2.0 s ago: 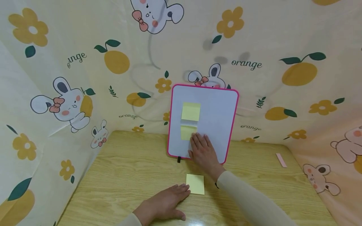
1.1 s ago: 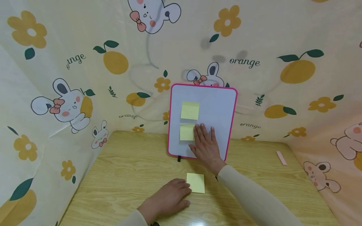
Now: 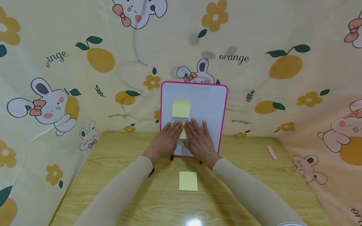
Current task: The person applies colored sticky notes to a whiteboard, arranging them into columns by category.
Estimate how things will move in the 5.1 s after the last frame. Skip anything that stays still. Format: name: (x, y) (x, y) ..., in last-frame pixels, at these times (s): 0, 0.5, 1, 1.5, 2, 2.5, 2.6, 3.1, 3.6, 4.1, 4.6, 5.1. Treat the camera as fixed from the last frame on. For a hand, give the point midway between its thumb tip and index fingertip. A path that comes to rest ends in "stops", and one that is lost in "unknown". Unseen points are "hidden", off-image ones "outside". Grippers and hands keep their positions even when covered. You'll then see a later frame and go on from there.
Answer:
yellow square sticky note pad: (188, 181) (188, 181) (188, 181) (188, 181) (188, 181) (188, 181) (188, 181) (188, 181) (188, 181) (188, 181) (188, 180) (173, 175)
left hand: (183, 135) (174, 135) (176, 133) unknown
right hand: (188, 134) (183, 135) (189, 134) (191, 135) (182, 134) (186, 143) (187, 145) (188, 149) (196, 153) (220, 153) (245, 156) (269, 159)

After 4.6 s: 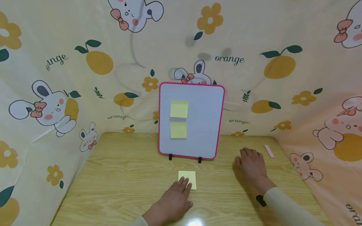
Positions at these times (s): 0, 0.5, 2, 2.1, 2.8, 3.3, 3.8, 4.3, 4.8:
yellow square sticky note pad: (187, 180) (172, 175) (164, 173) (164, 173) (164, 173) (166, 172) stops
narrow pink sticky note pad: (270, 151) (269, 149) (260, 157) (259, 157) (226, 164) (207, 169) (199, 173) stops
left hand: (195, 193) (178, 185) (168, 181) (169, 181) (169, 180) (170, 180) (172, 180) (173, 178) (188, 176)
right hand: (243, 155) (266, 157) (259, 164) (257, 164) (226, 171) (209, 178) (202, 182) (199, 181) (206, 182)

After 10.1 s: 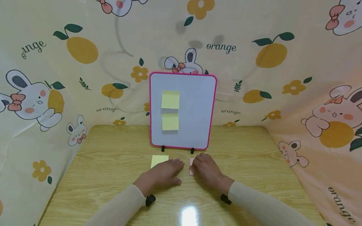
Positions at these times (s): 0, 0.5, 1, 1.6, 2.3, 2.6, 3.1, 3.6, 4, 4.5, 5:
narrow pink sticky note strip: (192, 163) (192, 162) (191, 162) (192, 156) (194, 145) (198, 134) (201, 108) (199, 100) stops
left hand: (186, 173) (193, 182) stops
right hand: (197, 167) (195, 167) (195, 163) (198, 155) (199, 145) (203, 135) (206, 110) (204, 102) (204, 102) (202, 109) (201, 116)

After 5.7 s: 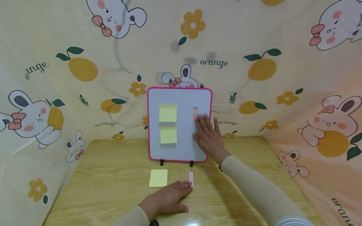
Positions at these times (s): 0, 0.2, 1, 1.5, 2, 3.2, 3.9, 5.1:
left hand: (194, 198) (195, 196) (186, 134) (199, 120) (198, 116) (200, 118) (197, 120) (197, 115)

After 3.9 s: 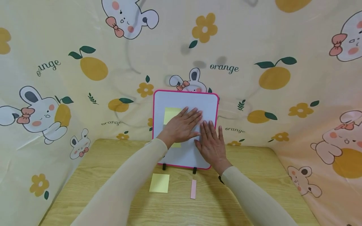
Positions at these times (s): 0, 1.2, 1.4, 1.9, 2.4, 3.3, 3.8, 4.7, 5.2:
right hand: (202, 132) (202, 134) (203, 134) (202, 134) (204, 135) (205, 149) (207, 169) (199, 188) (197, 190)

